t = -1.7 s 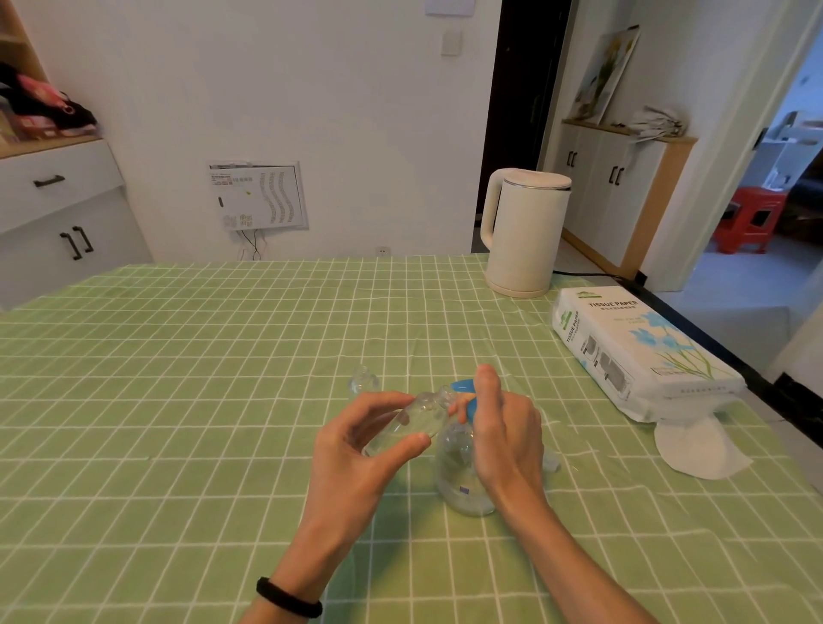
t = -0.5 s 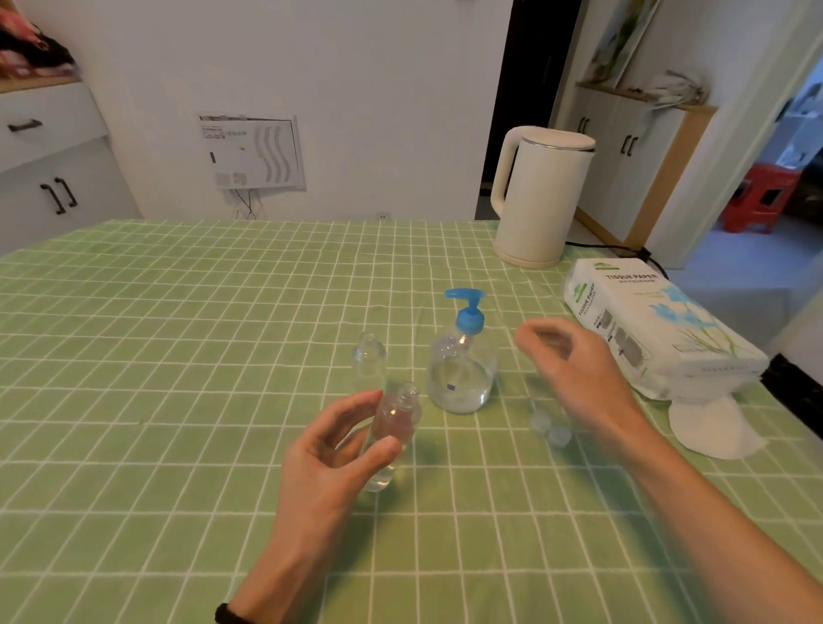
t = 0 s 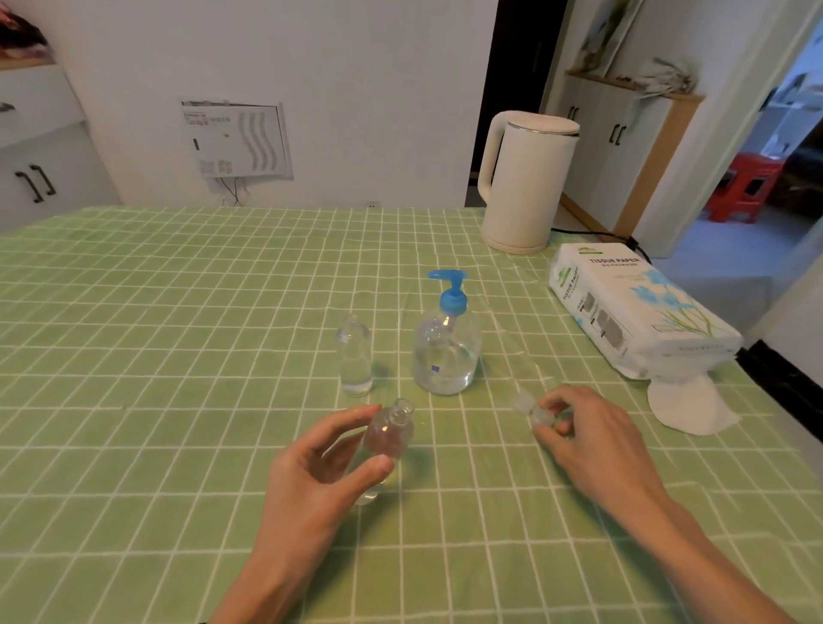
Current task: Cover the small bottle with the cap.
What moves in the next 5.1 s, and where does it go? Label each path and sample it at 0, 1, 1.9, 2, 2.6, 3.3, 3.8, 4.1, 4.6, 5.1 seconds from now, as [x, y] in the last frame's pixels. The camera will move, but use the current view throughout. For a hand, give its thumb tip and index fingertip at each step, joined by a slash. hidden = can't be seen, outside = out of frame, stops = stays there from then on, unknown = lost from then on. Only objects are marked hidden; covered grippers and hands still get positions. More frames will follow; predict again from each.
small clear plastic bottle: [382, 448] [384, 473] [387, 478] [385, 477] [388, 479] [380, 471] [251, 377] stops
small clear plastic bottle: [355, 356] [355, 356] [355, 356] [355, 356] [355, 356] [355, 356] [355, 356] [355, 356] [355, 356] [376, 386]
small translucent white cap: [543, 417] [442, 446] [440, 451] [438, 451] [440, 462] [431, 444] [242, 334] [228, 339] stops
left hand: [399, 479]/[384, 415] [418, 495]/[412, 430] [416, 501]/[412, 433] [414, 499]/[411, 432] [418, 507]/[414, 439] [412, 495]/[406, 434] [251, 385]/[236, 334] [262, 388]/[234, 331] [383, 376]/[331, 334] [398, 405]/[369, 364]
right hand: [534, 419]/[538, 411] [436, 459]/[441, 447] [441, 443]/[439, 441] [436, 451]/[428, 410] [434, 466]/[441, 453] [424, 442]/[430, 441] [525, 419]/[531, 386] [510, 412]/[517, 375] [515, 407]/[512, 392] [497, 405]/[496, 386]

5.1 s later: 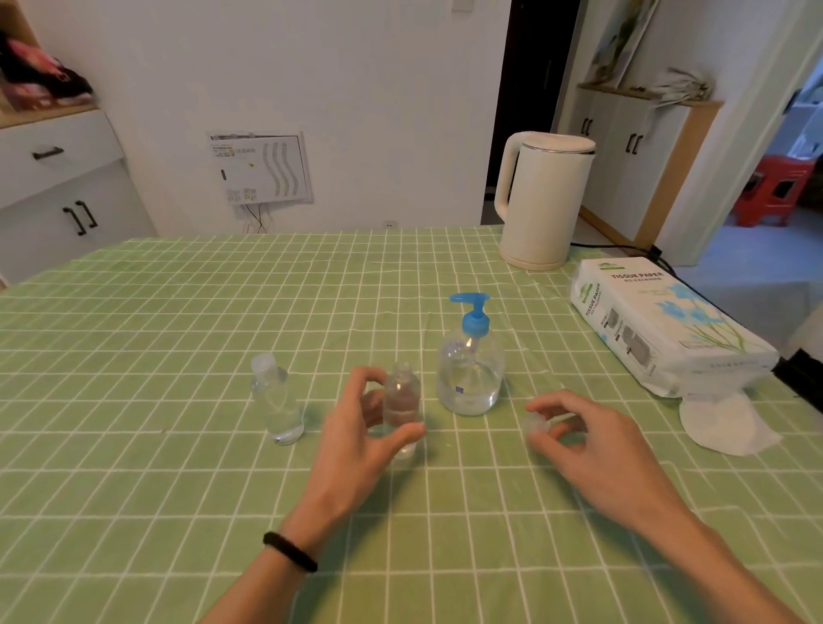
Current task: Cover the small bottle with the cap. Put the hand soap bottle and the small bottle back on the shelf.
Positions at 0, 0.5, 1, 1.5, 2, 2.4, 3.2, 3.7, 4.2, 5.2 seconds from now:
small clear plastic bottle: [278, 404] [278, 404] [278, 404] [278, 404] [278, 404] [278, 404] [278, 404] [278, 404] [278, 404] [230, 466]
small clear plastic bottle: [403, 410] [443, 479] [442, 488] [445, 495] [444, 494] [443, 492] [441, 493] [326, 466] [238, 441] [180, 506]
small translucent white cap: [264, 365] [264, 365] [264, 365] [264, 365] [264, 365] [264, 365] [264, 365] [264, 365] [264, 365] [199, 425]
small translucent white cap: [535, 423] [490, 457] [492, 469] [489, 477] [484, 482] [486, 477] [481, 470] [286, 444] [214, 406] [133, 472]
clear hand soap bottle with blue pump: [471, 367] [471, 367] [471, 367] [471, 367] [471, 367] [471, 367] [471, 367] [471, 367] [471, 367] [395, 417]
left hand: [424, 428]/[394, 387] [462, 510]/[454, 448] [462, 517]/[459, 455] [461, 528]/[464, 465] [464, 524]/[462, 459] [466, 522]/[464, 457] [457, 525]/[456, 474] [344, 495]/[322, 432] [271, 462]/[241, 400] [247, 484]/[233, 445]
right hand: [523, 426]/[521, 407] [491, 457]/[474, 431] [501, 470]/[478, 435] [494, 475]/[477, 449] [485, 472]/[472, 447] [484, 479]/[470, 446] [481, 476]/[471, 451] [506, 428]/[506, 399] [461, 432]/[509, 353] [383, 461]/[404, 383]

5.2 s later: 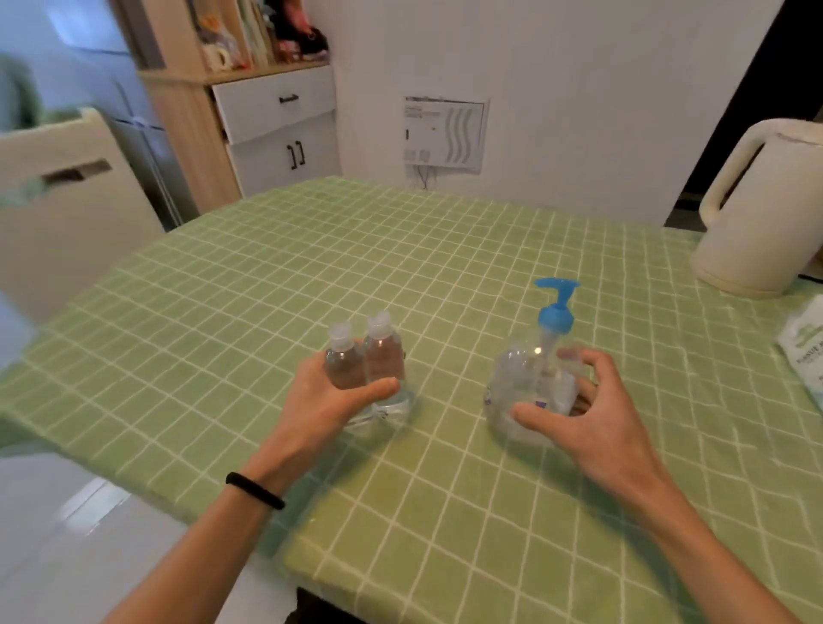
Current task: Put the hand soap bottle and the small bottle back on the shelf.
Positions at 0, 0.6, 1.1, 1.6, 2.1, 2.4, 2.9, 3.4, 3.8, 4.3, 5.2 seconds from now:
small clear plastic bottle: [386, 368] outside outside outside outside outside outside outside outside outside outside
small clear plastic bottle: [348, 381] outside outside outside outside hidden outside outside outside outside outside
small translucent white cap: [379, 324] outside hidden outside outside outside outside outside outside outside outside
small translucent white cap: [341, 336] outside outside outside outside outside outside outside outside outside outside
clear hand soap bottle with blue pump: [532, 383] [201, 493] outside outside outside outside outside outside outside outside outside
left hand: [395, 387]/[390, 353] outside/[11, 602] outside outside outside outside outside outside outside outside outside
right hand: [509, 418]/[550, 356] [210, 532]/[201, 442] outside outside outside outside outside outside outside outside outside

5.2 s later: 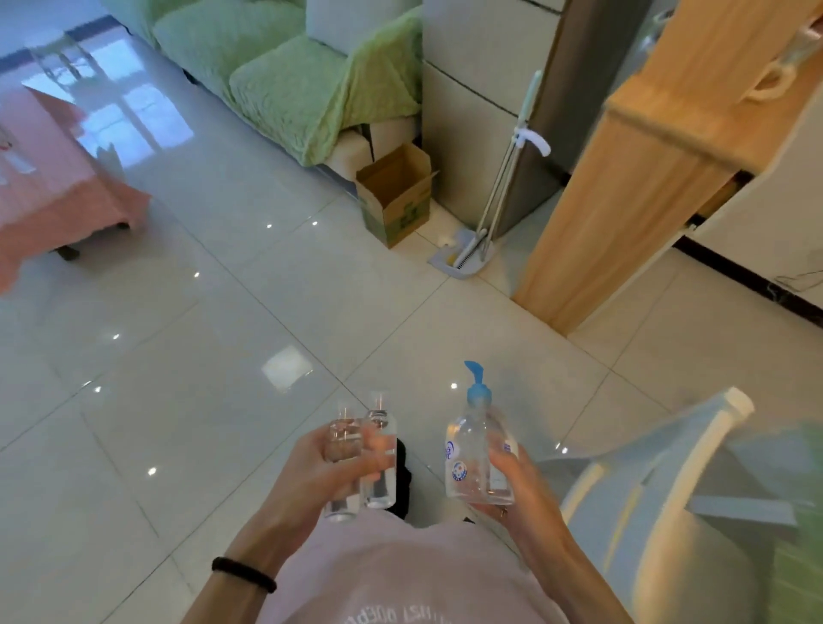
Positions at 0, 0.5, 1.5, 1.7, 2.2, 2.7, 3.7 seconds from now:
small clear plastic bottle: [379, 457] [482, 283] [662, 125] [686, 97] [710, 77] [698, 88] [703, 79]
small clear plastic bottle: [343, 467] [454, 274] [637, 117] [663, 88] [689, 67] [678, 79] [679, 73]
small translucent white cap: [379, 400] [503, 248] [684, 103] [712, 75] [724, 68] [704, 83] [709, 72]
small translucent white cap: [343, 408] [471, 239] [659, 95] [686, 67] [701, 57] [683, 72] [683, 65]
clear hand soap bottle with blue pump: [481, 449] [548, 332] [722, 133] [736, 111] [748, 92] [739, 99] [740, 94]
left hand: [389, 465]/[383, 435] [486, 285]/[486, 278] [655, 129]/[661, 124] [684, 99]/[687, 90] [701, 91]/[710, 66] [687, 105]/[699, 79] [685, 92]/[697, 67]
right hand: [485, 442]/[479, 423] [555, 322]/[552, 327] [727, 113]/[718, 144] [726, 101]/[728, 118] [723, 96]/[760, 88] [711, 104]/[756, 88] [730, 114]/[773, 87]

